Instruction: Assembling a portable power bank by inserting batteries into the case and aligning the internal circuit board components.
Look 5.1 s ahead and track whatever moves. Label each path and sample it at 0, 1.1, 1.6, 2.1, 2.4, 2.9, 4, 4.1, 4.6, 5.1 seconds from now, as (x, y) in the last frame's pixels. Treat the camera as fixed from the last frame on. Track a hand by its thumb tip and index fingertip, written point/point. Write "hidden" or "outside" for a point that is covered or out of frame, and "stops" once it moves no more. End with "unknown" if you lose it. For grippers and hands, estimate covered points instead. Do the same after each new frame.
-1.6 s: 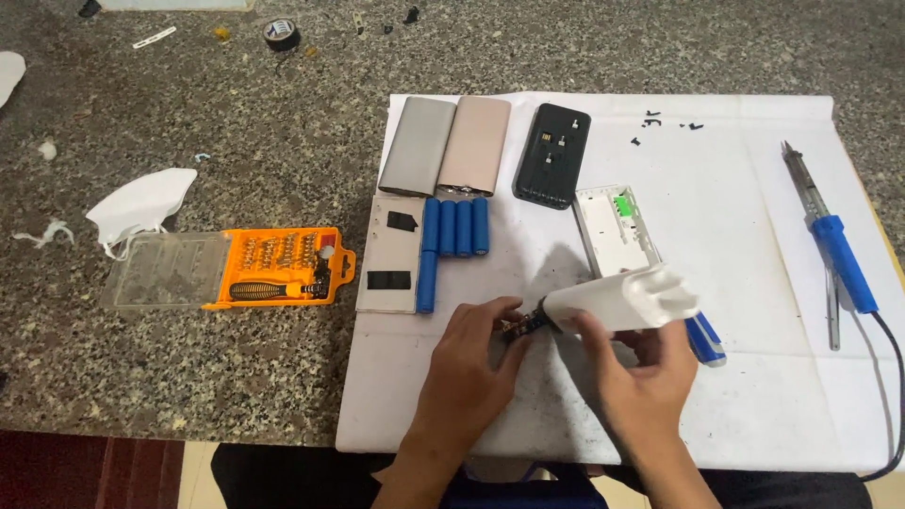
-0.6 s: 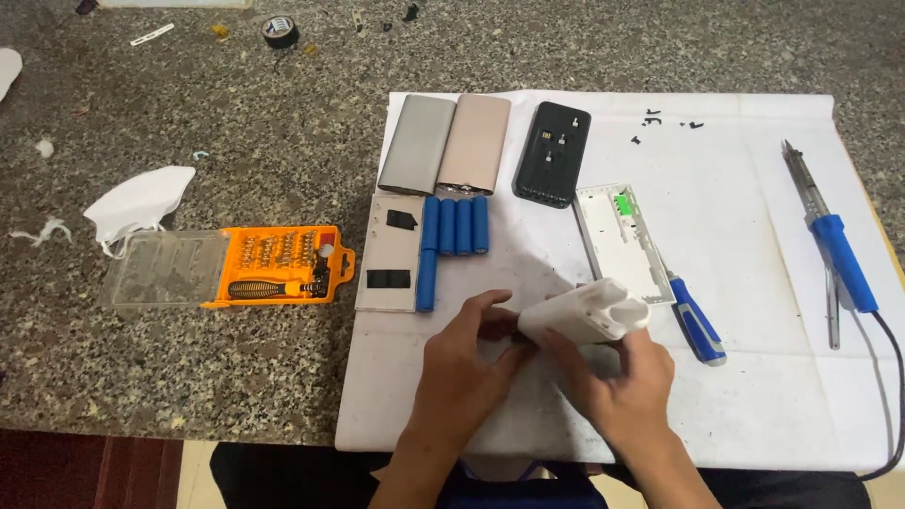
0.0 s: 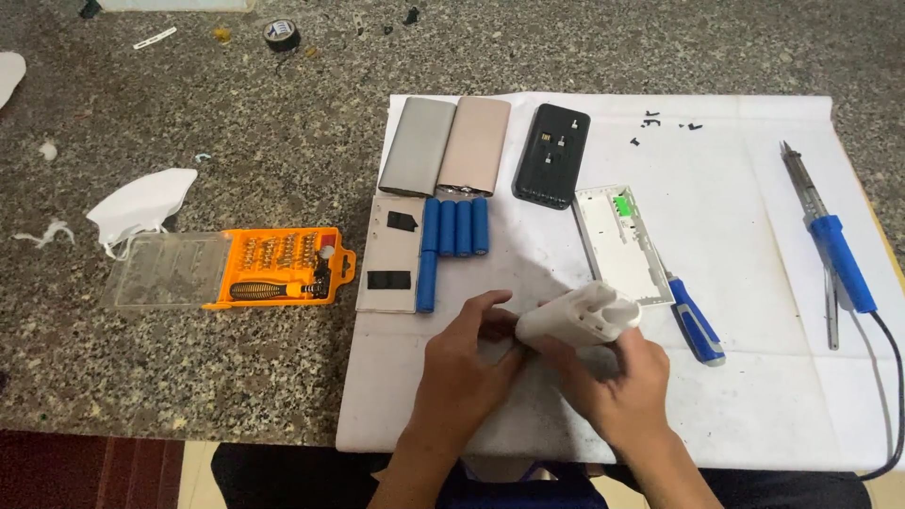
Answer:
white cleaning brush: (574, 317) (593, 305) (634, 297) (597, 300) (605, 298) (587, 305) (631, 297) (634, 297) (602, 305) (608, 299)
left hand: (523, 352)/(508, 293) (531, 349)/(512, 295) (523, 334)/(512, 296) (530, 340)/(512, 295) stops
right hand: (553, 348)/(575, 330) (567, 323)/(592, 314) (604, 311)/(629, 298) (566, 318)/(592, 306) (571, 317)/(599, 287) (557, 329)/(582, 325) (600, 305)/(628, 296) (600, 307)/(630, 298) (571, 325)/(596, 320) (576, 317)/(609, 293)

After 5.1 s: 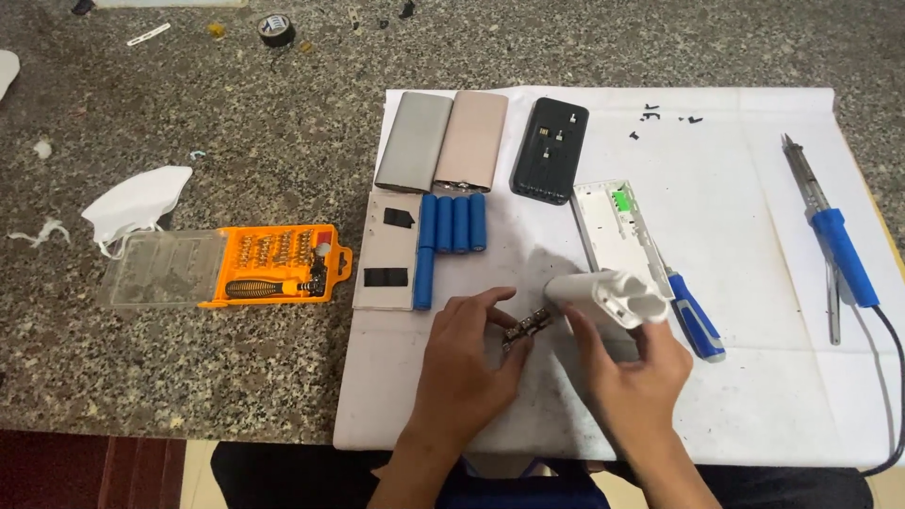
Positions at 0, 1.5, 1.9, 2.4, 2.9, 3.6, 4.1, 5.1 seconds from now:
white cleaning brush: (605, 296) (614, 295) (605, 295) (611, 298) (611, 295) (613, 295) (601, 300) (586, 303)
small blue circuit board: (527, 327) (512, 317) stops
left hand: (527, 341)/(512, 292) (505, 334)/(507, 293) (511, 334)/(508, 293) (513, 332)/(505, 291) (516, 327)/(505, 292) (523, 337)/(507, 293) stops
right hand: (573, 314)/(606, 289) (585, 313)/(608, 293) (574, 313)/(593, 299) (574, 311)/(599, 299) (572, 309)/(607, 287) (578, 309)/(603, 302) (565, 318)/(587, 306) (556, 324)/(577, 296)

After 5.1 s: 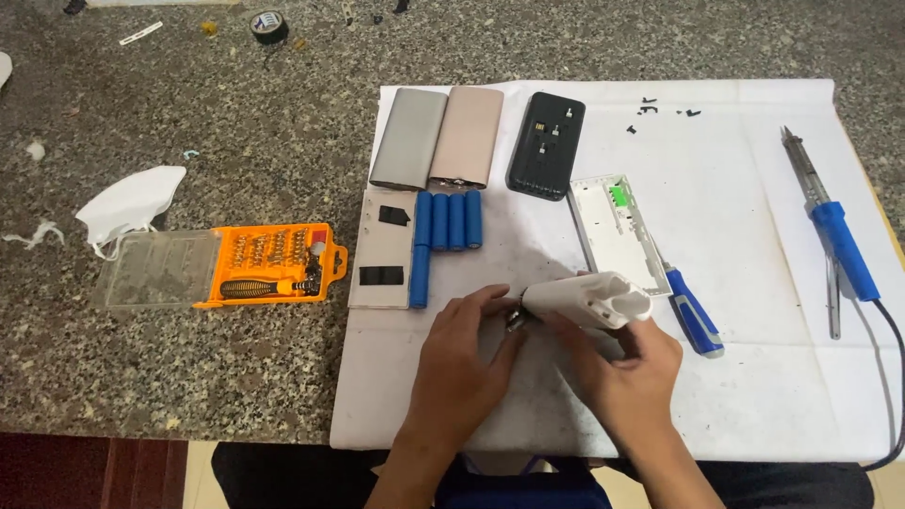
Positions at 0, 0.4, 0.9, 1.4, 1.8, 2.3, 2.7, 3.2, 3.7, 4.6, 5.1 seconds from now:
white cleaning brush: (584, 300) (586, 295) (585, 302) (593, 300) (593, 301) (605, 293) (597, 294) (598, 292) (574, 292) (604, 293) (593, 282)
left hand: (521, 332)/(506, 287) (519, 330)/(502, 287) (516, 332)/(500, 285) (521, 331)/(501, 283) (519, 332)/(497, 281) (522, 330)/(492, 277) (523, 329)/(493, 278) (521, 329)/(491, 275) (525, 329)/(493, 276) (527, 329)/(493, 275) (526, 327)/(498, 270)
right hand: (553, 321)/(575, 293) (553, 315)/(573, 303) (557, 328)/(582, 289) (563, 317)/(582, 287) (559, 326)/(581, 305) (569, 307)/(588, 289) (565, 316)/(588, 311) (575, 315)/(597, 279) (550, 316)/(571, 304) (579, 314)/(608, 287) (568, 305)/(597, 286)

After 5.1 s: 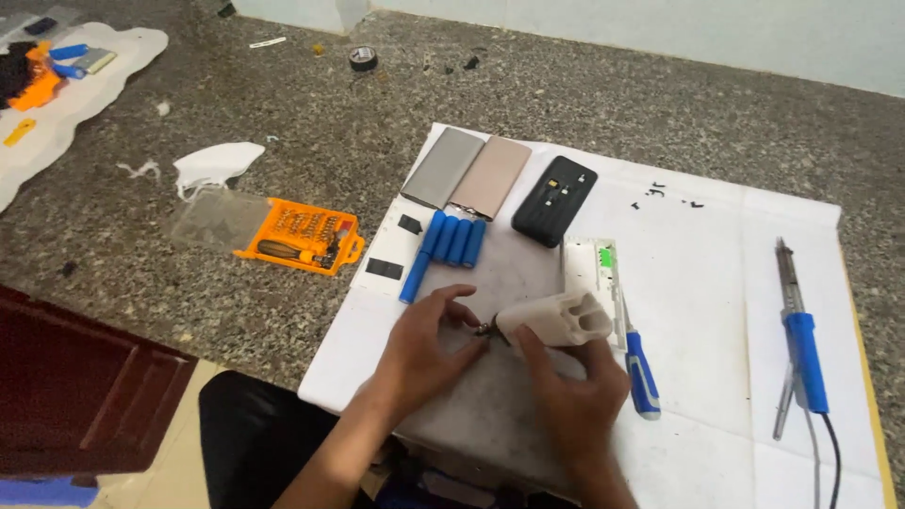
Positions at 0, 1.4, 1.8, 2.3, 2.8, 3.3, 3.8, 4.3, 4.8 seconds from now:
white cleaning brush: (552, 320) (722, 219) (718, 216) (712, 218) (705, 217) (696, 210) stops
small blue circuit board: (484, 328) (630, 239) (628, 241) (623, 236) stops
white power bank shell with green sticker: (593, 286) (593, 286) (608, 304) (617, 307) (618, 316) stops
blue-handled screwdriver: (642, 375) (642, 375) (645, 374) (660, 372) stops
left hand: (485, 343)/(476, 289) (631, 251)/(636, 204) (629, 251)/(629, 204) (624, 242)/(624, 204) (620, 239)/(622, 208) (621, 239)/(616, 209) stops
right hand: (524, 332)/(556, 325) (714, 214)/(722, 222) (692, 215)/(720, 218) (693, 217)/(720, 217) (682, 220)/(709, 218) (670, 213)/(696, 211) (661, 215)/(691, 209) stops

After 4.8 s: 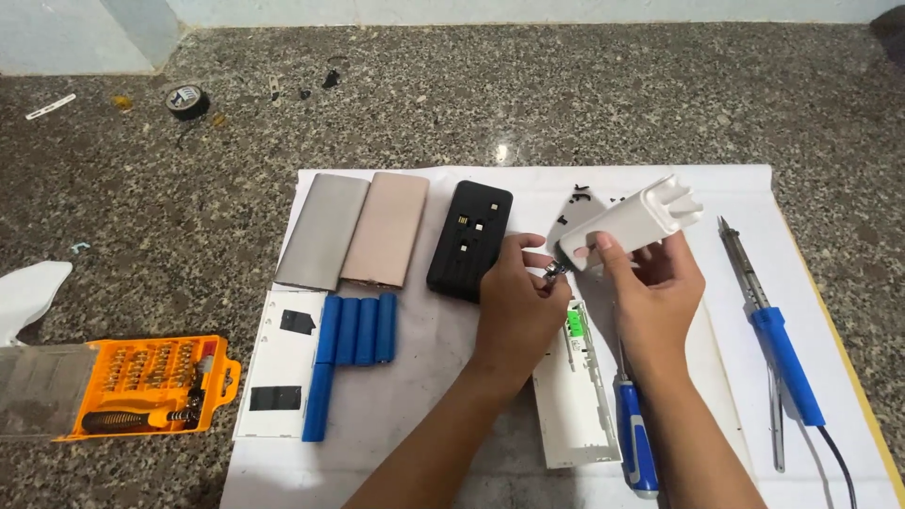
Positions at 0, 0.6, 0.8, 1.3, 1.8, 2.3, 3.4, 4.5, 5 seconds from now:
white cleaning brush: (628, 225) (622, 229) (637, 221) (627, 227) (648, 222) (633, 227) (648, 223) (637, 230) (647, 225)
left hand: (559, 283)/(538, 245) (561, 285)/(539, 245) (560, 284)/(540, 244) (562, 286)/(541, 245) (562, 283)/(540, 243) (561, 283)/(539, 243) (571, 269)/(558, 250) (557, 275)/(545, 242) (557, 272)/(544, 241)
right hand: (592, 241)/(625, 220) (595, 245)/(621, 228) (605, 235)/(635, 218) (596, 240)/(625, 224) (615, 230)/(644, 218) (603, 237)/(633, 228) (622, 230)/(649, 227) (603, 237)/(636, 230) (615, 233)/(651, 222)

